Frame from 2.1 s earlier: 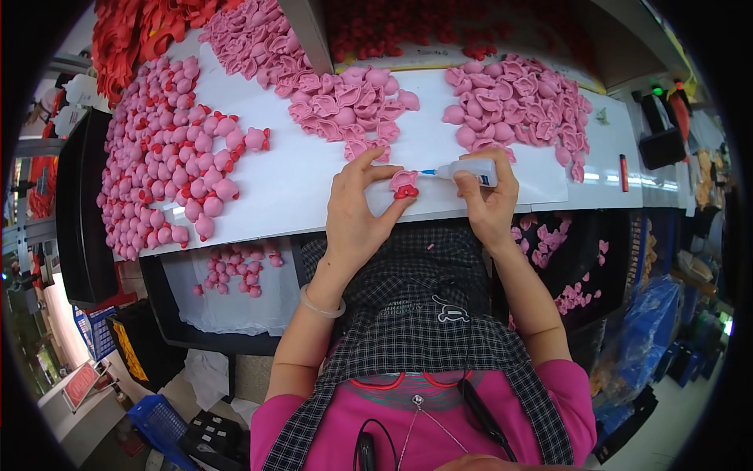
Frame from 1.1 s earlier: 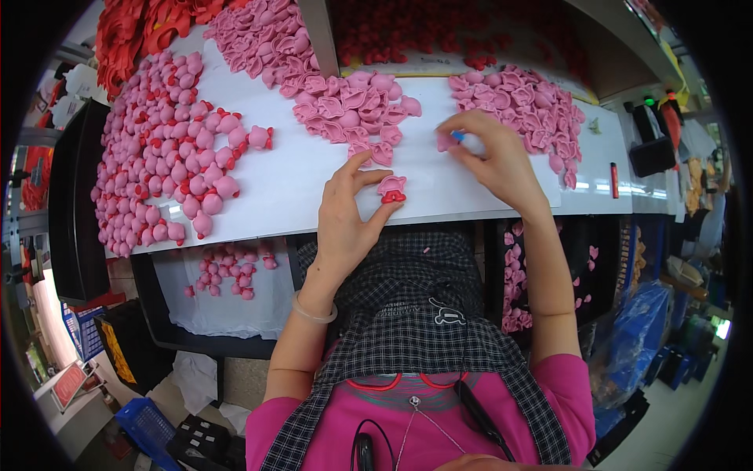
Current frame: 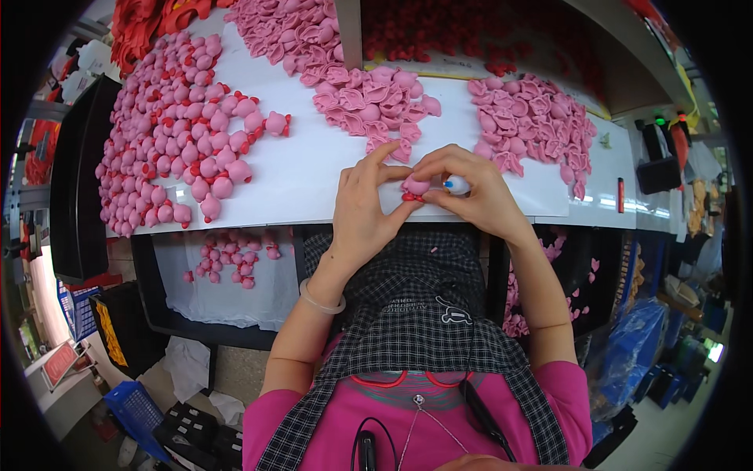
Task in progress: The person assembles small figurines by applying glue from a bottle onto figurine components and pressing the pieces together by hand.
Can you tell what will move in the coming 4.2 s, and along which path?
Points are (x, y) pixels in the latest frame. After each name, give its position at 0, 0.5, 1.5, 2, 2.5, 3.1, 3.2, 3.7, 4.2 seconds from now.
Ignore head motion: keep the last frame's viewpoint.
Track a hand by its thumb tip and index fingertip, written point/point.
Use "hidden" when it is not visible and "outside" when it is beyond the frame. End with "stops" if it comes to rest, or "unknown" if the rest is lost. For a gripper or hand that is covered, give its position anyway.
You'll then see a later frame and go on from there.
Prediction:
glue bottle with blue nozzle: (459, 185) (469, 192) (501, 218) (479, 209) (471, 209) (468, 207) (470, 213) (477, 223) (479, 235)
pink figurine half with red feet: (413, 192) (423, 194) (451, 225) (428, 204) (426, 206) (418, 198) (418, 197) (419, 198) (414, 206)
pink domed figurine shell: (416, 185) (429, 191) (448, 223) (419, 208) (419, 209) (420, 205) (421, 204) (422, 196) (417, 211)
left hand: (417, 202)/(397, 144) (417, 202)/(407, 152) (432, 239)/(422, 230) (426, 226)/(419, 195) (420, 221)/(416, 201) (420, 217)/(409, 189) (418, 216)/(410, 190) (419, 218)/(406, 184) (428, 226)/(415, 190)
right hand: (428, 197)/(419, 178) (433, 205)/(434, 177) (464, 232)/(459, 216) (432, 223)/(453, 193) (430, 217)/(453, 192) (419, 213)/(446, 183) (417, 215)/(447, 186) (425, 214)/(466, 190) (427, 213)/(478, 217)

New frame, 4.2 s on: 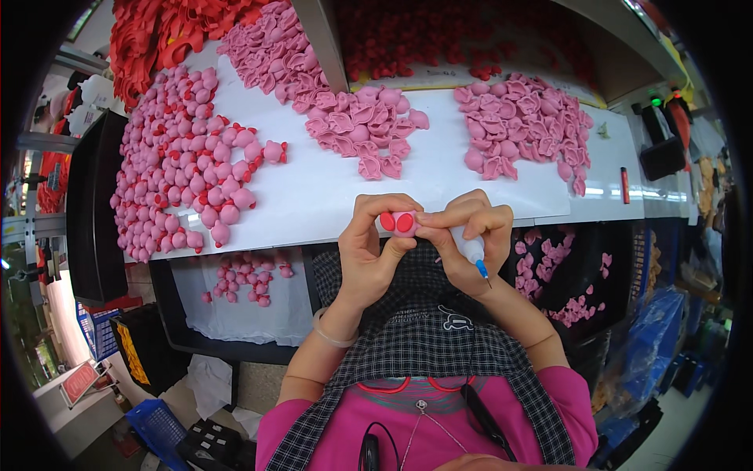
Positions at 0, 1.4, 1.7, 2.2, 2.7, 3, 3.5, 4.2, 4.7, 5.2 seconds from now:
glue bottle with blue nozzle: (469, 245) (471, 214) (467, 159) (414, 69) (437, 168) (446, 193) (448, 201) (457, 172) (451, 182) (451, 182)
pink figurine half with red feet: (399, 223) (356, 196) (321, 187) (266, 173) stops
pink domed figurine shell: (404, 227) (360, 195) (323, 185) (266, 172) stops
pink hollow figurine half: hidden hidden hidden hidden (381, 189) (397, 207) (401, 206) (403, 196) (408, 198) (409, 198)
red figurine feet: hidden hidden hidden hidden (393, 176) (404, 198) (409, 201) (409, 206) stops
left hand: (420, 240)/(406, 206) (373, 207)/(353, 184) (314, 168)/(306, 145) (353, 166)/(350, 143) (389, 200)/(375, 182) (403, 225)/(386, 202) (408, 221)/(390, 209) (406, 217)/(391, 177) (418, 217)/(388, 163) (419, 218)/(388, 162)
right hand: (417, 227)/(465, 228) (431, 209)/(464, 197) (436, 153)/(449, 139) (411, 76)/(414, 64) (398, 193)/(389, 164) (413, 214)/(402, 189) (419, 218)/(408, 196) (445, 189)/(443, 168) (432, 196)/(437, 175) (430, 197)/(436, 177)

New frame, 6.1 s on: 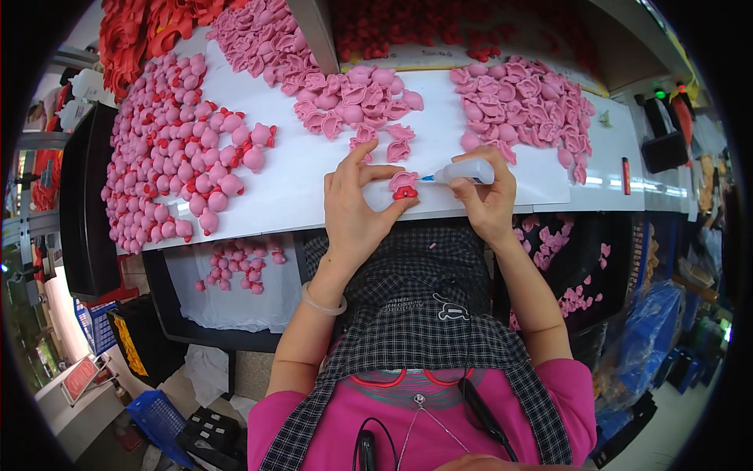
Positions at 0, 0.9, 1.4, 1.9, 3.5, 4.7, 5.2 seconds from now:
glue bottle with blue nozzle: (467, 172) (473, 152) (452, 179) (466, 180) (474, 204) stops
pink hollow figurine half: (404, 181) (405, 179) (403, 185) (418, 189) (412, 207) (419, 206) (423, 208)
red figurine feet: (405, 193) (406, 193) (402, 194) (409, 197) (429, 205) (432, 201) hidden
pink domed figurine shell: hidden (446, 152) (403, 181) (417, 186) (410, 211) (416, 210) (423, 206)
left hand: (413, 200)/(376, 142) (414, 197)/(382, 144) (416, 197)/(382, 143) (417, 200)/(397, 154) (424, 228)/(412, 197) (429, 226)/(409, 205) (425, 220)/(415, 197)
right hand: (447, 180)/(457, 163) (454, 157)/(455, 141) (421, 191)/(417, 171) (430, 196)/(430, 169) (425, 224)/(445, 195) (425, 217)/(449, 195) (429, 217)/(435, 199)

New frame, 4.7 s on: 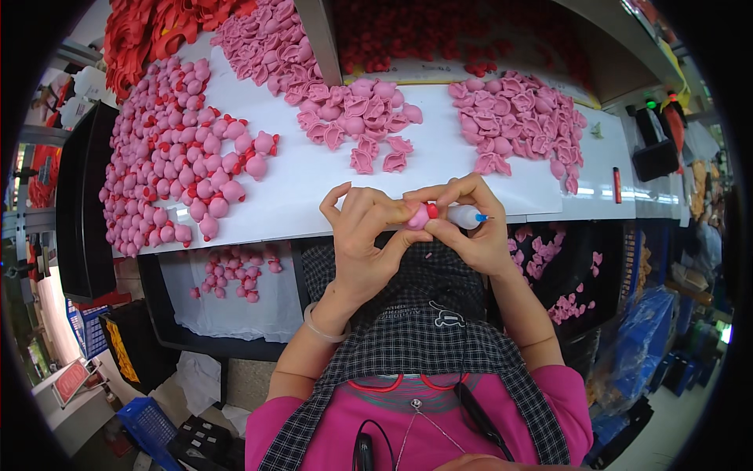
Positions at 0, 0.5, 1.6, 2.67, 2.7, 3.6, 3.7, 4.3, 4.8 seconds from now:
glue bottle with blue nozzle: (464, 215) (465, 214) (446, 211) (436, 60) (436, 60) (445, 187) (444, 187) (443, 178) (452, 183)
pink hollow figurine half: (419, 215) (422, 217) (406, 222) (258, 195) stops
red figurine feet: (432, 211) hidden (400, 224) (264, 184) stops
pink domed figurine shell: (416, 219) (422, 215) (409, 221) (258, 194) stops
pink hollow figurine half: hidden hidden hidden (401, 182) (397, 181) (390, 191) (390, 193) (405, 205) (404, 190)
red figurine feet: hidden hidden hidden hidden hidden (401, 186) (401, 188) (410, 217) (406, 202)
left hand: (428, 235)/(409, 215) (423, 229)/(414, 207) (416, 233)/(412, 208) (406, 197)/(398, 183) (405, 199)/(397, 185) (394, 199)/(385, 192) (394, 201)/(384, 193) (402, 217)/(376, 185) (408, 209)/(379, 160)
right hand: (424, 226)/(447, 206) (427, 226)/(433, 209) (415, 220)/(432, 201) (426, 64)/(423, 50) (425, 63)/(424, 48) (405, 205)/(396, 171) (405, 205)/(396, 174) (431, 192)/(429, 162) (434, 188)/(443, 173)

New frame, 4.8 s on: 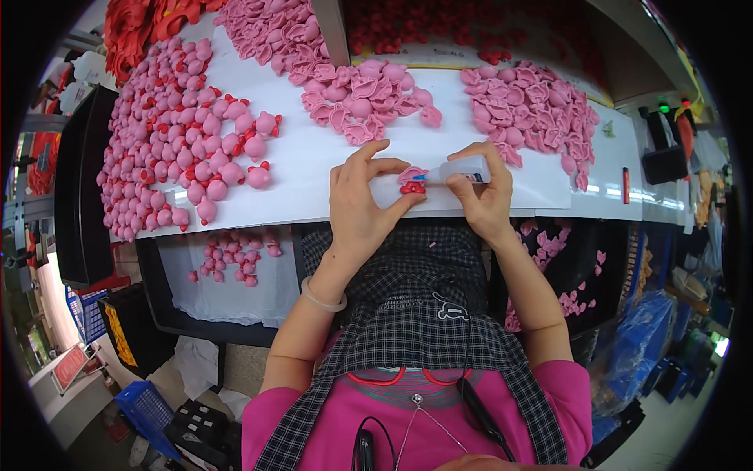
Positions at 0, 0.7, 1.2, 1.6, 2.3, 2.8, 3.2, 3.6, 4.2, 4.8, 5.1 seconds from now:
glue bottle with blue nozzle: (462, 172) (457, 171) (465, 166) (480, 174) (490, 175) (489, 166) (499, 183) (467, 174) (472, 178) (476, 193) (478, 193)
pink hollow figurine half: (412, 177) (412, 176) (413, 177) (413, 174) (413, 175) (416, 175) (415, 174) (417, 178) (431, 179) (422, 201) (428, 207)
pink domed figurine shell: hidden hidden hidden hidden hidden (461, 160) (455, 183) (424, 174) (433, 175) (423, 199) (428, 205)
left hand: (415, 196)/(386, 144) (421, 196)/(386, 143) (419, 195)/(385, 142) (420, 193)/(383, 141) (420, 193)/(386, 144) (421, 192)/(394, 147) (421, 193)/(393, 146) (421, 194)/(396, 145) (419, 193)/(406, 161) (408, 204)/(401, 202) (414, 211)/(405, 212)
right hand: (443, 176)/(453, 161) (437, 175)/(449, 164) (444, 169)/(456, 159) (460, 173)/(474, 164) (484, 181)/(497, 164) (468, 167)/(472, 153) (476, 183)/(473, 163) (433, 191)/(432, 166) (432, 198)/(438, 165) (438, 207)/(438, 194) (448, 208)/(447, 196)

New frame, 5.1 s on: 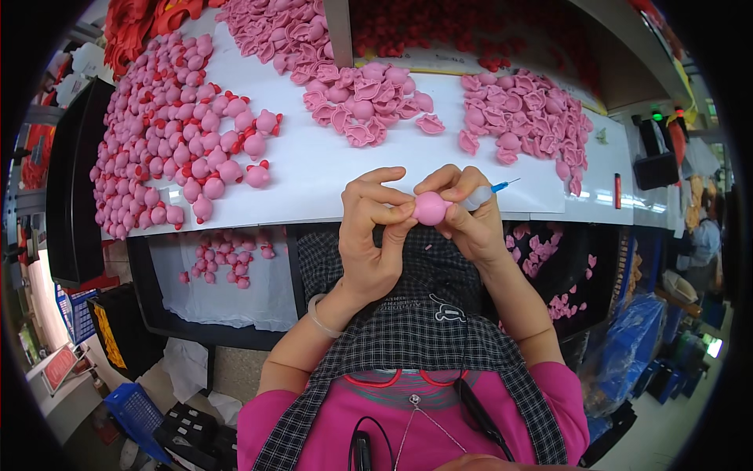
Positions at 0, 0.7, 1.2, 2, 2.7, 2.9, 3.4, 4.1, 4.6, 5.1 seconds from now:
glue bottle with blue nozzle: (478, 197) (467, 207) (463, 205) (458, 211) (446, 40) (434, 41) (446, 147) (454, 155) (465, 162) (443, 195)
pink hollow figurine half: (429, 210) (410, 204) (406, 192) (398, 199) (339, 170) (324, 163) (290, 148) stops
red figurine feet: hidden (427, 201) (398, 183) (391, 197) (341, 167) (328, 160) (299, 144) stops
pink domed figurine shell: (429, 207) (408, 207) (409, 196) (401, 203) (339, 172) (324, 164) (289, 148) stops
pink hollow figurine half: hidden hidden hidden hidden hidden hidden (404, 172) (413, 178) (423, 172) (398, 185)
red figurine feet: hidden hidden hidden hidden hidden hidden (419, 155) (425, 170) (434, 168) (411, 185)
left hand: (415, 213)/(406, 214) (422, 224)/(410, 192) (400, 205)/(403, 172) (410, 212)/(397, 182) (332, 137)/(337, 115) (336, 130)/(334, 114) (407, 191)/(396, 174) (412, 193)/(404, 181) (412, 184)/(405, 175) (392, 191)/(392, 184)
right hand: (449, 210)/(448, 199) (422, 216)/(443, 195) (412, 209)/(441, 177) (411, 205)/(416, 196) (427, 50)/(437, 35) (425, 50)/(432, 34) (419, 163)/(418, 150) (423, 180)/(431, 160) (429, 183)/(433, 161) (414, 195)/(413, 175)

